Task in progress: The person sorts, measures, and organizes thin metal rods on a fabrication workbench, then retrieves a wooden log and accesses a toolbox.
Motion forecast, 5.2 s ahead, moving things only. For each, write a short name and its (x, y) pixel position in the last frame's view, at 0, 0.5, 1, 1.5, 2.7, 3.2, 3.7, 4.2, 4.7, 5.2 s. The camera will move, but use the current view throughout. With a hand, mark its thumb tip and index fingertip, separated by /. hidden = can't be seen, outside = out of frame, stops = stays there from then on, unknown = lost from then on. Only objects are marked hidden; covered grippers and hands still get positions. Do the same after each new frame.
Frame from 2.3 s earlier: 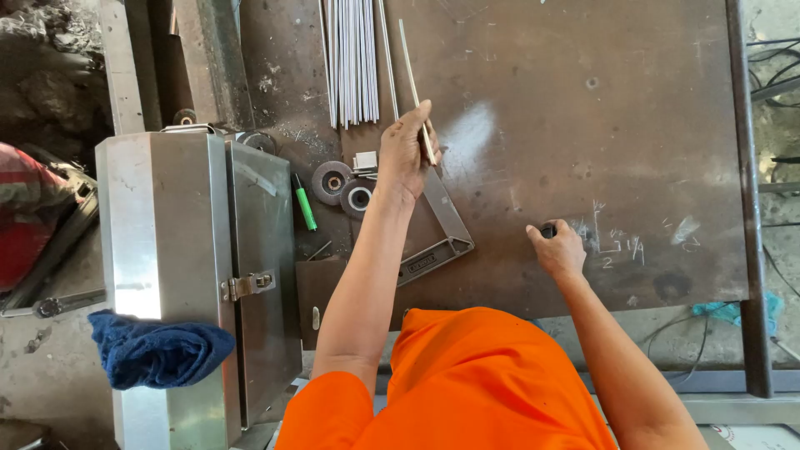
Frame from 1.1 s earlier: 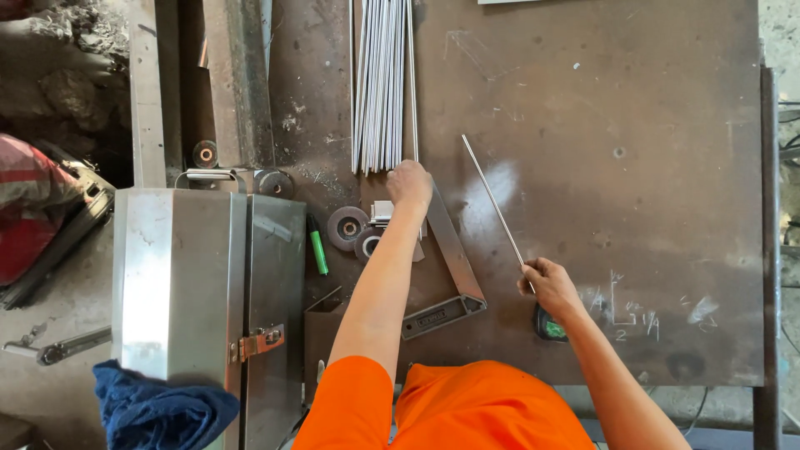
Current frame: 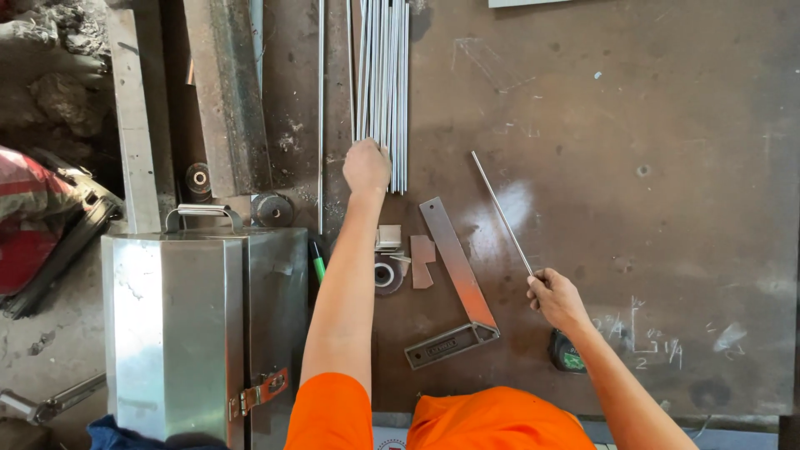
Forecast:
short bent metal rod: (504, 216) (502, 217) (524, 217) (534, 227) (535, 215) (533, 211) (539, 233) (541, 214) (559, 230) (559, 230)
thin metal rod: hidden (388, 85) (476, 153) (471, 144) (321, 115) (322, 137) stops
bunch of thin metal rods: hidden hidden hidden hidden hidden (375, 93) (492, 172) (502, 177) (504, 156) (510, 148)
left hand: (388, 146)/(378, 151) (382, 144)/(393, 144) (473, 194)/(502, 208) (433, 154)/(529, 180) (354, 153)/(342, 154) (384, 145)/(400, 146) (482, 193)/(514, 192) (505, 220)/(524, 231) (383, 179)/(371, 176) (412, 179)/(415, 180)
right hand: (530, 278)/(530, 283) (530, 277)/(529, 279) (536, 253)/(520, 253) (553, 266)/(531, 263) (550, 270)/(546, 273) (547, 269)/(542, 273) (557, 275)/(540, 281) (570, 281)/(566, 287) (523, 247)/(512, 252) (543, 244)/(533, 251)

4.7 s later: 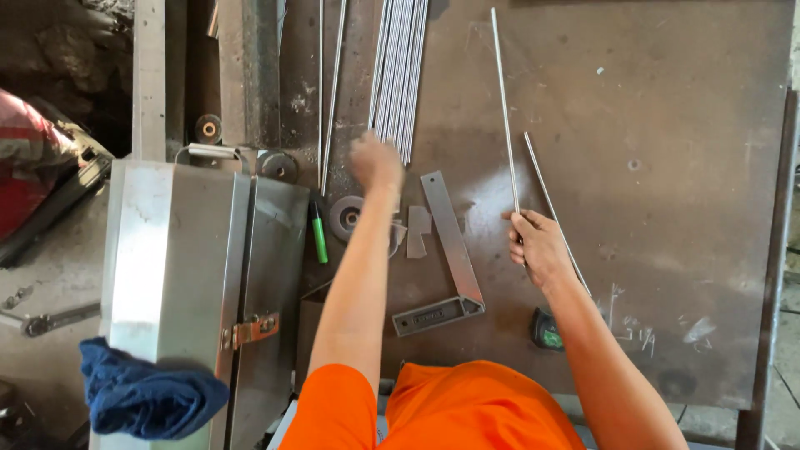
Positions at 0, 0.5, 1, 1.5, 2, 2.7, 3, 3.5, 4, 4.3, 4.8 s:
bunch of thin metal rods: (506, 125) (513, 120) (566, 169) (572, 167) (531, 140) (509, 123) (515, 143) (510, 134) (500, 120) (506, 129) (503, 138)
thin metal rod: hidden (414, 64) (518, 169) (517, 193) (523, 160) stops
thin metal rod: hidden hidden hidden hidden hidden (415, 93) (460, 123) (511, 151) stops
left hand: (389, 140)/(377, 136) (418, 135)/(421, 137) (491, 148)/(511, 154) (521, 274)/(517, 283) (397, 150)/(380, 146) (418, 141)/(427, 135) (482, 198)/(485, 199) (503, 226)/(490, 225) (380, 140)/(377, 141) (380, 132)/(375, 131) (376, 136)/(364, 135)
right hand: (515, 214)/(504, 219) (533, 214)/(524, 220) (582, 265)/(567, 265) (591, 258)/(574, 251) (562, 227)/(544, 221) (529, 156)/(507, 157) (537, 200)/(523, 201) (541, 215)/(527, 214) (525, 208)/(513, 211) (530, 209)/(517, 214) (526, 219)/(514, 222)

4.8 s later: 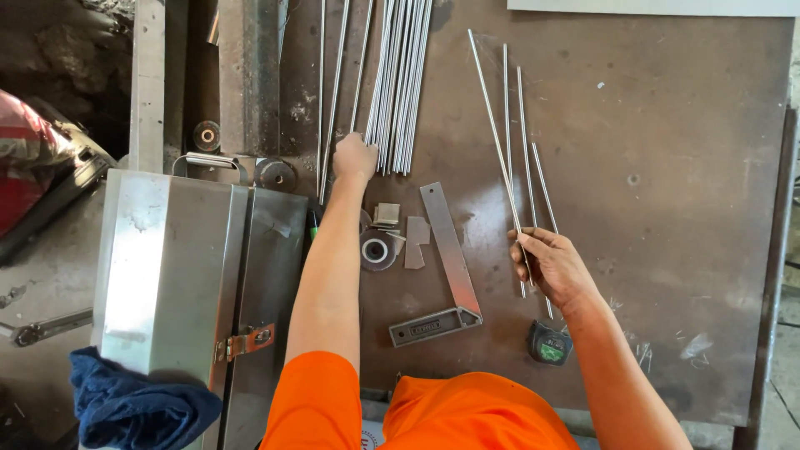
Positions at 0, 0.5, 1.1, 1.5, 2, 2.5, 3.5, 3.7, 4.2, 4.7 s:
bunch of thin metal rods: (500, 153) (497, 151) (493, 157) (492, 152) (494, 152) (495, 147) (507, 157) (515, 158) (508, 139) (496, 151)
thin metal rod: (361, 72) (354, 99) stops
thin metal rod: hidden (385, 79) (393, 94) (358, 113) stops
thin metal rod: hidden hidden hidden hidden (312, 91) (311, 110) (459, 134) (464, 135) (469, 116) hidden
left hand: (374, 146)/(362, 144) (381, 103)/(380, 127) (391, 134)/(382, 150) (386, 128)/(386, 148) (316, 146)/(310, 158) (288, 142)/(286, 144) (454, 184)/(468, 184) (459, 157)/(483, 158) (461, 126)/(491, 132) (385, 159)/(381, 159)
right hand: (522, 234)/(510, 237) (520, 236)/(509, 240) (517, 240)/(507, 243) (517, 237)/(508, 241) (520, 240)/(509, 243) (522, 237)/(512, 241) (528, 212)/(509, 218) (538, 180)/(508, 184) (530, 135)/(503, 144) (511, 226)/(496, 233)

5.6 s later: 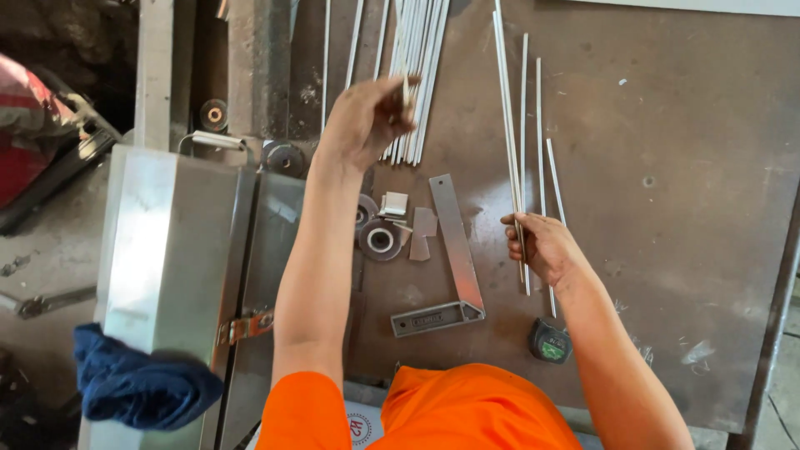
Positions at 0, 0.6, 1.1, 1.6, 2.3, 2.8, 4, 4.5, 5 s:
thin metal rod: (380, 50) (380, 50) (380, 50) (380, 50) (387, 64) (393, 20) hidden hidden hidden
thin metal rod: (408, 56) (400, 39) (495, 136) hidden hidden hidden hidden hidden hidden
left hand: (395, 76)/(415, 83) (386, 24)/(412, 36) (511, 252)/(501, 252) (369, 164)/(349, 157) (383, 116)/(387, 114) (377, 28)/(399, 30) (404, 143)/(393, 139) (405, 141)/(405, 143) (440, 106)/(450, 114)
right hand: (520, 213)/(506, 222) (523, 208)/(502, 213) (502, 208)/(493, 215) (508, 208)/(504, 217) (517, 209)/(507, 217) (514, 210)/(503, 217) (515, 214)/(516, 231) stops

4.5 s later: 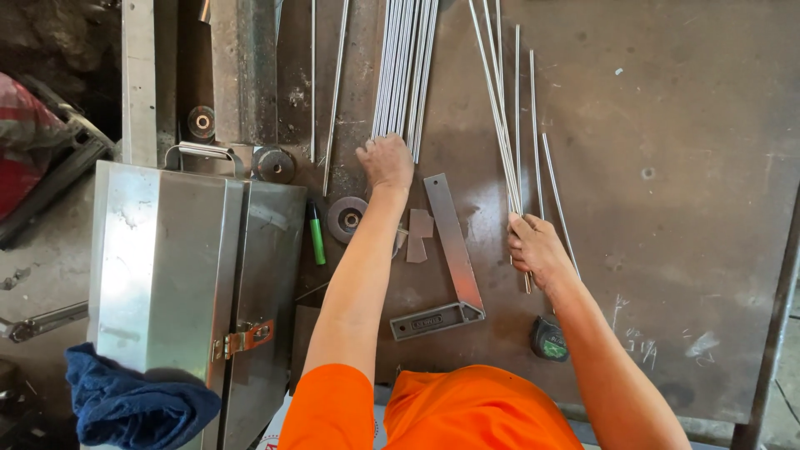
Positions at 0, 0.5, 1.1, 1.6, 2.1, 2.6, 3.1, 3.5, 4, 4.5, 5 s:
bunch of thin metal rods: (502, 135) (503, 143) (501, 153) (496, 145) (503, 137) (501, 145) (515, 142) (549, 120) (505, 140) (505, 146) (507, 147)
thin metal rod: hidden (433, 62) (439, 20) (511, 132) hidden hidden hidden hidden hidden hidden hidden
thin metal rod: hidden hidden hidden hidden hidden (455, 63) (449, 80) (500, 129) (512, 204) stops
thin metal rod: hidden hidden hidden hidden hidden hidden hidden hidden hidden (442, 74) (449, 3)
left hand: (395, 144)/(395, 145) (427, 110)/(437, 117) (431, 30)/(453, 40) (511, 258)/(504, 262) (408, 136)/(404, 135) (460, 81)/(455, 98) (463, 78)/(462, 108) (501, 222)/(491, 227) (416, 139)/(415, 143) (446, 147)/(438, 156) (435, 24)/(448, 32)
right hand: (511, 215)/(513, 233) (511, 216)/(511, 232) (515, 211)/(504, 228) (501, 228)/(497, 237) (507, 221)/(503, 232) (508, 221)/(503, 230) (523, 213)/(527, 234) (545, 209)/(544, 233) (512, 216)/(516, 238) stops

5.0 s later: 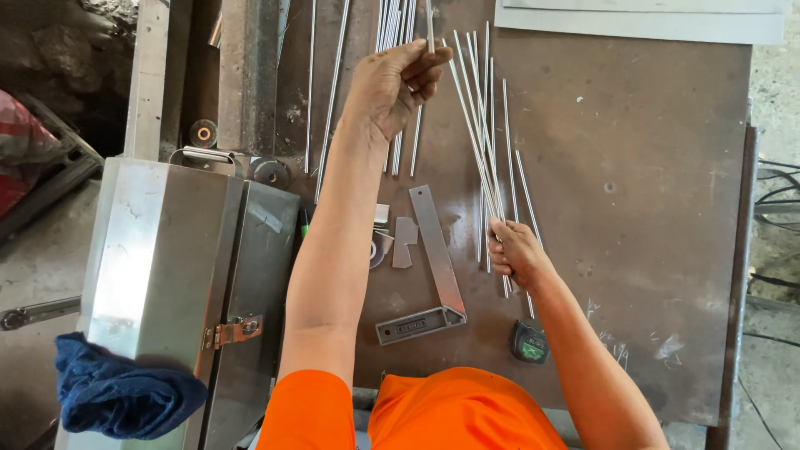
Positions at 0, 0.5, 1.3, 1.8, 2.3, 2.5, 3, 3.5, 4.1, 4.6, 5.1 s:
bunch of thin metal rods: (484, 156) (504, 124) (482, 149) (476, 152) (479, 154) (493, 142) (474, 145) (471, 107) (500, 111) (438, 109) (428, 151)
thin metal rod: (430, 25) (445, 99) hidden hidden hidden hidden hidden hidden hidden hidden hidden
thin metal rod: hidden hidden hidden (415, 30) (419, 37) (445, 86) (478, 150) hidden hidden hidden hidden
left hand: (418, 42)/(429, 49) (464, 168)/(448, 157) (382, 155)/(379, 156) (405, 49)/(423, 51) (421, 52)/(430, 64) (461, 148)/(463, 153) (478, 246)/(475, 244) (506, 49)/(497, 96) (529, 109)/(499, 144) (464, 116)/(448, 156) (438, 102)/(430, 147)
right hand: (492, 219)/(493, 237) (508, 216)/(508, 237) (491, 220)/(493, 243) (490, 219)/(489, 235) (494, 218)/(495, 238) (501, 216)/(505, 236) (474, 213)/(474, 227) (448, 209)/(456, 231) (430, 185)/(438, 162) (494, 230)/(497, 224) (552, 286)/(572, 273)

